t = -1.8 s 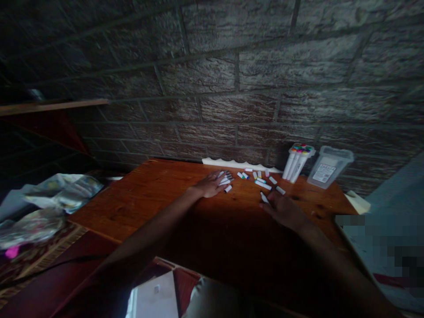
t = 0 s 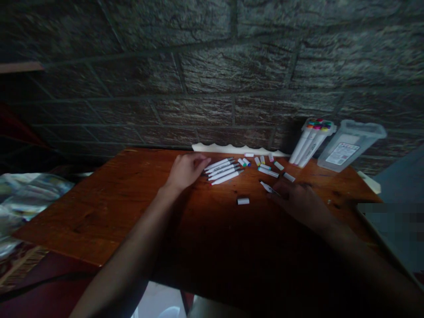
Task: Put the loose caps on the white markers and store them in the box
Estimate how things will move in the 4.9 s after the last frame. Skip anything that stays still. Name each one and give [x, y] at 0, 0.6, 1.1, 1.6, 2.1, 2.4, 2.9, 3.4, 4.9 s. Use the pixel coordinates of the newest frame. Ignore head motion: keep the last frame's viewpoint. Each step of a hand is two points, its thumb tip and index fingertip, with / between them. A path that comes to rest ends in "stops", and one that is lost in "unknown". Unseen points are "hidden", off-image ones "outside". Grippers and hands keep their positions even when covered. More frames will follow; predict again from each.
white dual-tip marker: [268, 188] [269, 187] [269, 184] [279, 178] [288, 170] [286, 171] [292, 184] [293, 184] [293, 180]
white marker cap: [243, 201] [243, 201] [243, 201] [248, 195] [253, 189] [252, 186] [254, 189] [254, 192] [252, 192]
left hand: [210, 161]/[210, 163] [193, 153]/[194, 151] [202, 155]/[202, 155] [252, 203]/[251, 200] [258, 196]/[259, 191] [257, 195]/[258, 188] [257, 200]/[255, 189] [257, 203]/[256, 191] [262, 207]/[258, 192]
right hand: [271, 193]/[274, 195] [273, 193]/[275, 194] [272, 190]/[272, 188] [282, 173]/[279, 175] [289, 171]/[288, 170] [286, 174]/[284, 171] [283, 194]/[287, 182] [288, 193]/[290, 179] [290, 177]/[287, 180]

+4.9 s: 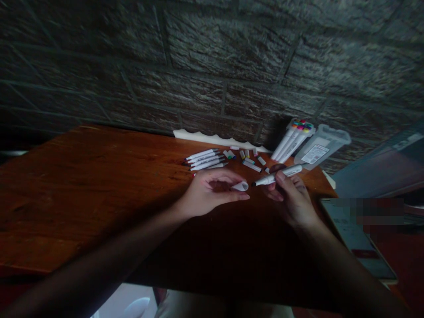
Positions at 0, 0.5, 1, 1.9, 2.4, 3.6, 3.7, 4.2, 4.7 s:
white dual-tip marker: [278, 176] [282, 178] [283, 179] [294, 182] [298, 185] [284, 185] [285, 185] [287, 182] [288, 182]
right hand: [276, 173]/[273, 176] [272, 178]/[272, 174] [274, 179]/[274, 174] [291, 186]/[293, 182] [291, 190]/[299, 194] [281, 189]/[285, 190] [281, 189]/[285, 190] [284, 184]/[285, 182] [277, 183]/[273, 177]

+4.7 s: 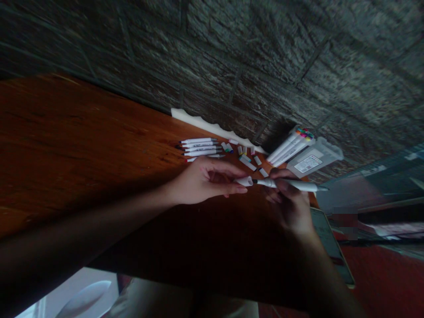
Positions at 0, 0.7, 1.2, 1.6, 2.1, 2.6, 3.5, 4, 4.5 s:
white dual-tip marker: [290, 185] [313, 173] [296, 177] [289, 182] [290, 185] [290, 183] [305, 184] [285, 182] [252, 203]
white marker cap: [245, 181] [245, 179] [244, 180] [244, 181] [244, 180] [244, 179] [241, 171] [241, 173] [239, 161]
left hand: [244, 194]/[250, 179] [246, 190]/[250, 178] [246, 192]/[248, 179] [247, 192]/[248, 179] [245, 192]/[248, 178] [244, 191]/[249, 178] [243, 182]/[243, 170] [242, 185]/[245, 173] [237, 172]/[240, 158]
right hand: [278, 184]/[275, 176] [287, 166]/[286, 165] [291, 170]/[288, 174] [284, 176]/[283, 175] [281, 182]/[281, 179] [277, 184]/[278, 179] [290, 186]/[286, 187] [273, 185]/[274, 193] [243, 210]/[244, 216]

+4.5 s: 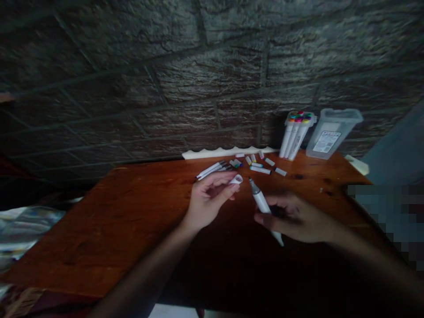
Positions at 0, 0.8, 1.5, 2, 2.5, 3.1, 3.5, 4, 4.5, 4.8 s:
white dual-tip marker: [266, 212] [262, 211] [293, 170] [272, 183] [266, 180] [266, 204] [265, 207] [262, 185] stops
white marker cap: [236, 179] [238, 183] [246, 189] hidden hidden [234, 182] [240, 192] hidden hidden hidden
left hand: [238, 189]/[236, 177] [241, 192]/[239, 181] [248, 199]/[246, 187] [246, 199]/[248, 190] [247, 194]/[249, 185] [239, 187]/[240, 180] [243, 196]/[247, 190] [256, 204]/[256, 200] [248, 205]/[250, 199] [253, 207]/[254, 199]
right hand: [257, 222]/[263, 227] [256, 225]/[256, 227] [280, 176]/[275, 177] [261, 190]/[256, 186] [259, 183]/[256, 189] [261, 201]/[251, 205] [258, 200]/[250, 195] [258, 192]/[256, 194] [251, 190]/[257, 196] [251, 193]/[252, 196]

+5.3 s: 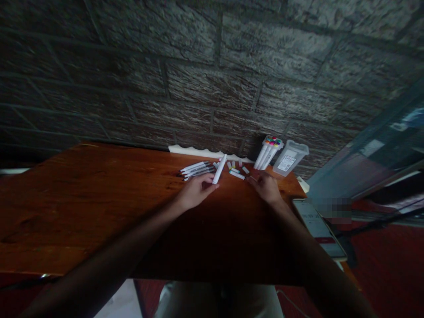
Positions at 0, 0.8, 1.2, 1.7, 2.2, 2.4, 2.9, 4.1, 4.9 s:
white dual-tip marker: [219, 170] [226, 181] [226, 182] [232, 189] [242, 201] [244, 200] [240, 208] [224, 186] [225, 187]
white marker cap: [241, 177] [247, 173] [249, 172] [244, 188] [255, 199] [257, 199] [253, 208] [236, 184] [259, 228]
left hand: [219, 186]/[219, 184] [217, 191]/[224, 182] [219, 190]/[224, 180] [224, 195]/[226, 191] [234, 205]/[229, 207] [235, 206]/[232, 208] [235, 212]/[234, 210] [221, 191]/[223, 184] [225, 194]/[225, 188]
right hand: [249, 178]/[249, 173] [251, 175]/[249, 170] [254, 178]/[250, 171] [246, 186]/[244, 190] [258, 167]/[254, 187] [258, 167]/[256, 188] [251, 175]/[252, 195] [243, 185]/[240, 184] [257, 175]/[253, 181]

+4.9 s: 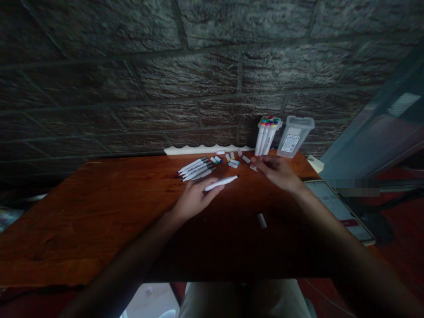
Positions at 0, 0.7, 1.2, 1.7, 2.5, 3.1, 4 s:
white dual-tip marker: [221, 183] [220, 181] [222, 183] [230, 189] [236, 202] [220, 180] [235, 196]
white marker cap: [254, 168] [250, 167] [239, 178] [245, 186] [251, 202] [234, 173] [251, 194]
left hand: [222, 190]/[222, 183] [218, 186]/[220, 182] [220, 189]/[221, 181] [226, 197]/[227, 189] [235, 209]/[236, 200] [219, 187]/[219, 181] [233, 202]/[234, 194]
right hand: [251, 164]/[250, 172] [249, 171]/[247, 164] [241, 179]/[238, 175] [248, 161]/[240, 176] [251, 159]/[251, 182] [238, 180]/[235, 174] [255, 157]/[242, 174]

